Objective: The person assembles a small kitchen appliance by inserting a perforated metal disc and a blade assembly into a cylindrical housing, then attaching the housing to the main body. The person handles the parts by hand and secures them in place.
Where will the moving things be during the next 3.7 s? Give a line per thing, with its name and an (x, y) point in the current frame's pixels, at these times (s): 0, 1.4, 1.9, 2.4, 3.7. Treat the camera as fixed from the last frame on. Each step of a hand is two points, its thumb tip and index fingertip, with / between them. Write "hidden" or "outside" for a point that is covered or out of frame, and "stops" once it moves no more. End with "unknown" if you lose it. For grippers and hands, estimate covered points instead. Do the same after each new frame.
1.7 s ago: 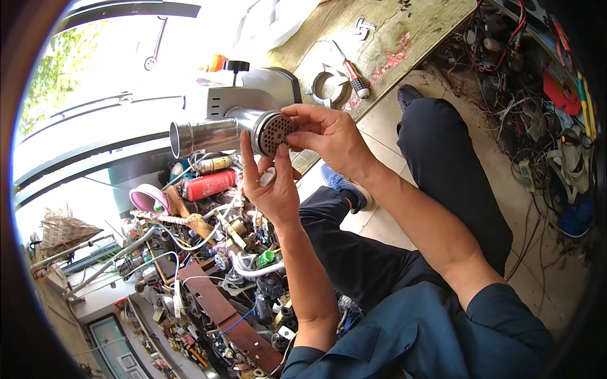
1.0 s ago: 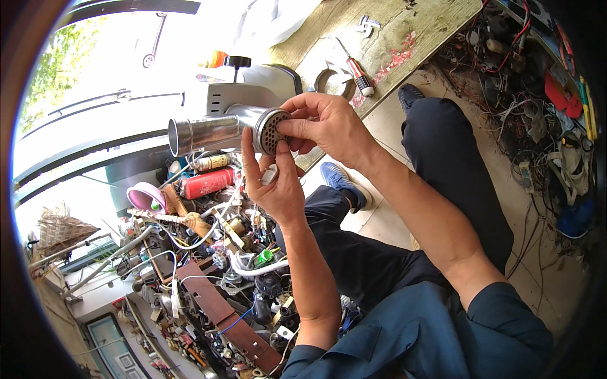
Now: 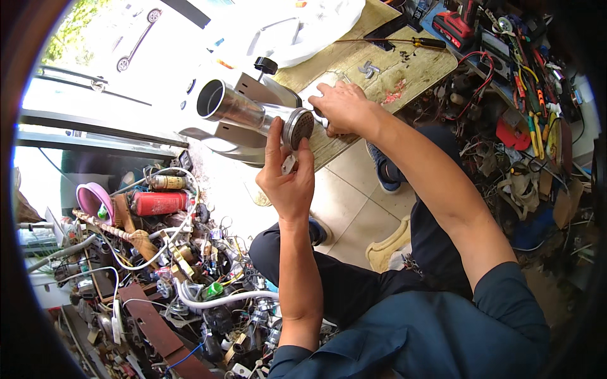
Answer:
metal locking ring: (327, 89) (337, 135) (300, 132) (297, 136) (302, 129)
small shiny metal part: (288, 164) (278, 162) (275, 162) hidden hidden
left hand: (303, 142)/(274, 117) (284, 140)/(272, 118) (282, 142)/(277, 121) (271, 142)/(263, 120) (267, 143)/(266, 122)
right hand: (333, 130)/(322, 105) (333, 167)/(344, 106) (312, 150)/(303, 113) (300, 156)/(300, 112) (326, 147)/(321, 131)

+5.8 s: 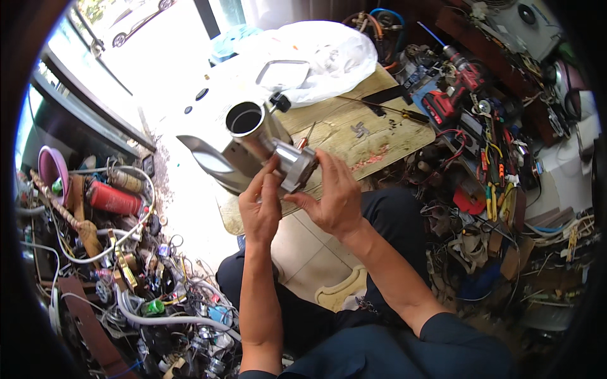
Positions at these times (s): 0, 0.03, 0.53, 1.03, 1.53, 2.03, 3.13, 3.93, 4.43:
cross-shaped metal blade: (359, 130) (359, 130) (356, 131) (354, 133) (349, 122) hidden hidden hidden hidden
left hand: (270, 177)/(272, 161) (269, 179)/(270, 161) (256, 191)/(256, 178) (251, 196)/(256, 187) (272, 194)/(272, 193) (286, 202)/(280, 193) (282, 192)/(275, 191) (295, 247)/(295, 236) (314, 279)/(299, 270)
right hand: (290, 193)/(320, 149) (294, 190)/(321, 148) (357, 136)/(367, 131) (351, 141)/(363, 130) (343, 129)/(351, 129) (291, 72)/(296, 74) (437, 274)/(435, 264) (431, 285)/(442, 271) (412, 277)/(415, 275)

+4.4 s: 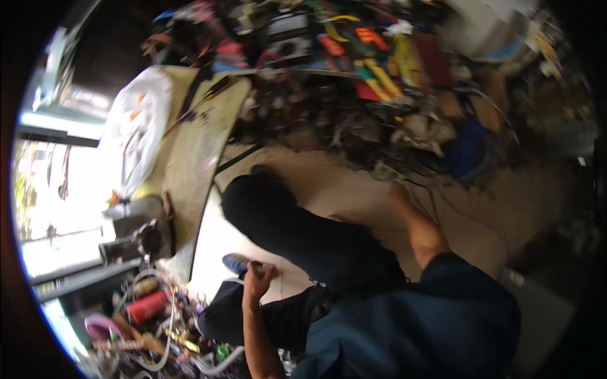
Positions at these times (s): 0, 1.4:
beige power strip: (386, 172) (338, 208)
left hand: (271, 265)/(260, 262) (320, 228)/(321, 228)
right hand: (390, 193)/(393, 189) (345, 221)/(350, 205)

